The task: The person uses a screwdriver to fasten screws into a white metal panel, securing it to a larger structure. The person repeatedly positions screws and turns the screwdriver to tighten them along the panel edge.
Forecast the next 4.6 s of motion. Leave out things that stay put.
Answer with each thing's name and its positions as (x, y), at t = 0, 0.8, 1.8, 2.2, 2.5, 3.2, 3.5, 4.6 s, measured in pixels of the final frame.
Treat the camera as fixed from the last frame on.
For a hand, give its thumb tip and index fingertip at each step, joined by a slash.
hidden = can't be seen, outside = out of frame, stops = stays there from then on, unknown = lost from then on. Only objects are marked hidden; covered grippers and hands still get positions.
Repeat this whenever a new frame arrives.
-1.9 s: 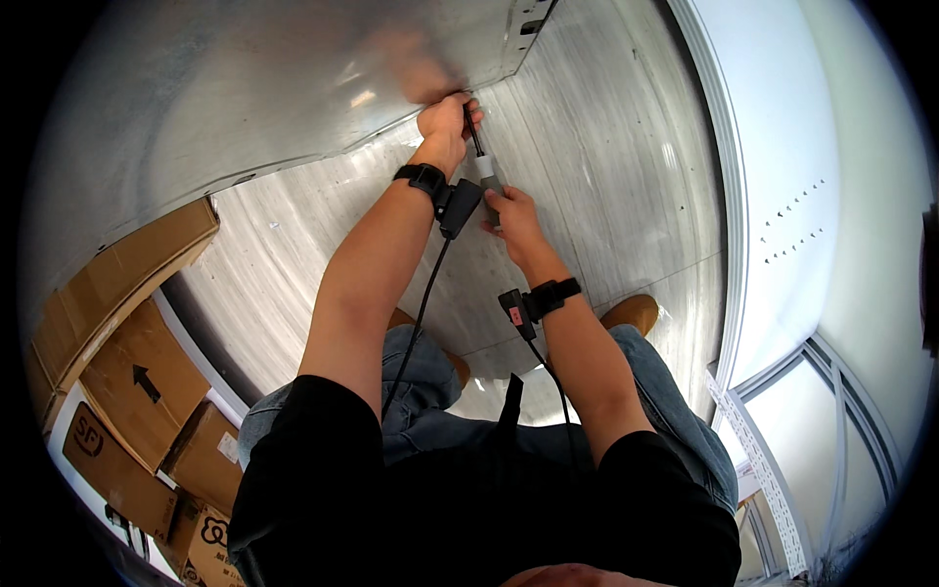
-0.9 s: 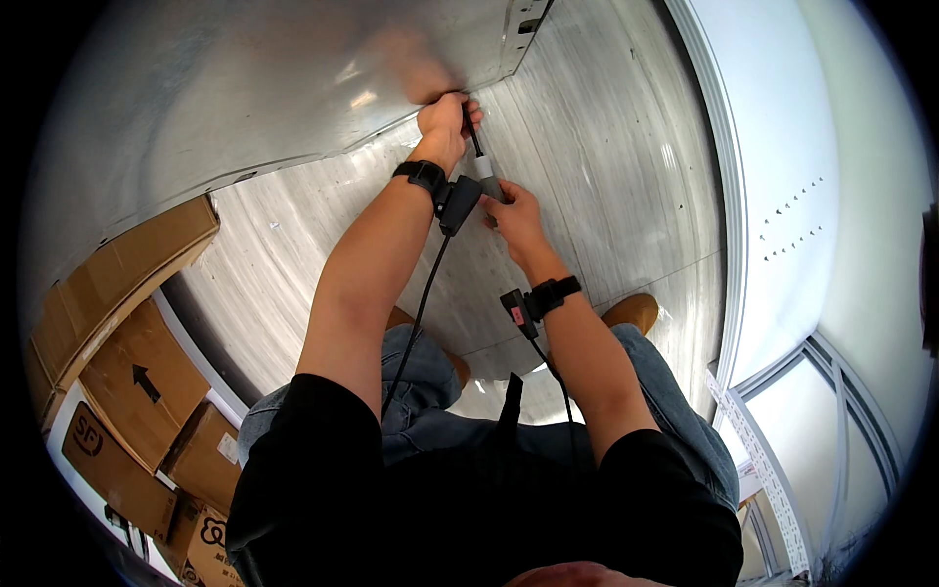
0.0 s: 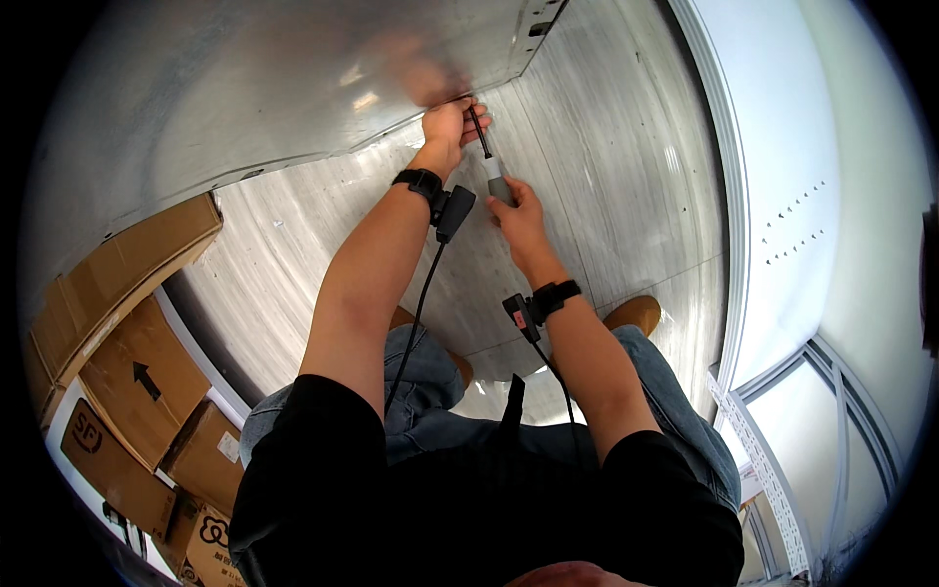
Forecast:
gray-handled screwdriver: (490, 163) (490, 164) (491, 168) (493, 178) (479, 175) (396, 183) (409, 181) (678, 259)
metal panel with round vent: (271, 76) (271, 76) (271, 76) (271, 76) (271, 76) (271, 76) outside (871, 137)
left hand: (465, 99)/(475, 101) (466, 100)/(474, 100) (470, 104)/(477, 109) (462, 107)/(474, 111) (447, 100)/(461, 107) (326, 61)/(360, 60) (339, 56)/(366, 56) (746, 200)/(742, 203)
right hand: (490, 197)/(501, 179) (486, 197)/(503, 183) (505, 192)/(504, 190) (507, 197)/(502, 199) (546, 122)/(551, 112) unknown

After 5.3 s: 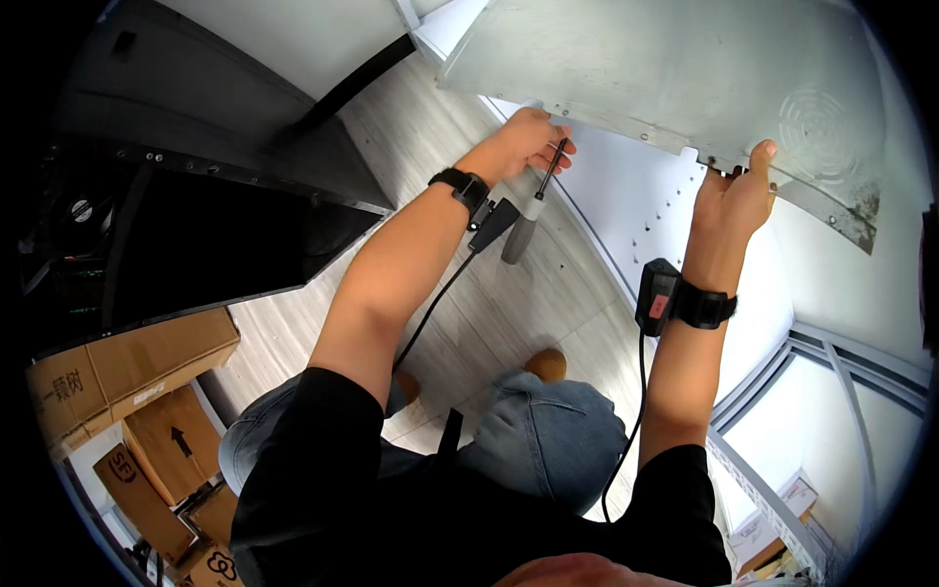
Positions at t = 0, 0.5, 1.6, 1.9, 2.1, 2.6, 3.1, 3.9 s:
gray-handled screwdriver: (536, 203) (519, 136) (557, 251) (612, 274) (650, 297) (677, 317) (674, 320) (644, 307)
metal panel with round vent: (682, 81) (654, 89) (640, 135) stops
small metal screw: hidden hidden (548, 178) (609, 200) (649, 227) (658, 271) (651, 278) hidden
left hand: (567, 129)/(551, 123) (553, 76)/(551, 84) (543, 172)/(554, 175) (607, 194)/(616, 198) (650, 222)/(656, 226) (651, 274)/(658, 272) (644, 281)/(652, 278) (593, 263)/(587, 267)
right hand: (772, 146)/(756, 139) (699, 139)/(707, 142) (604, 205)/(595, 199) (606, 294)/(610, 266) (633, 319)/(633, 304) (664, 336)/(663, 326) (661, 337)/(658, 329) (634, 334)/(632, 322)

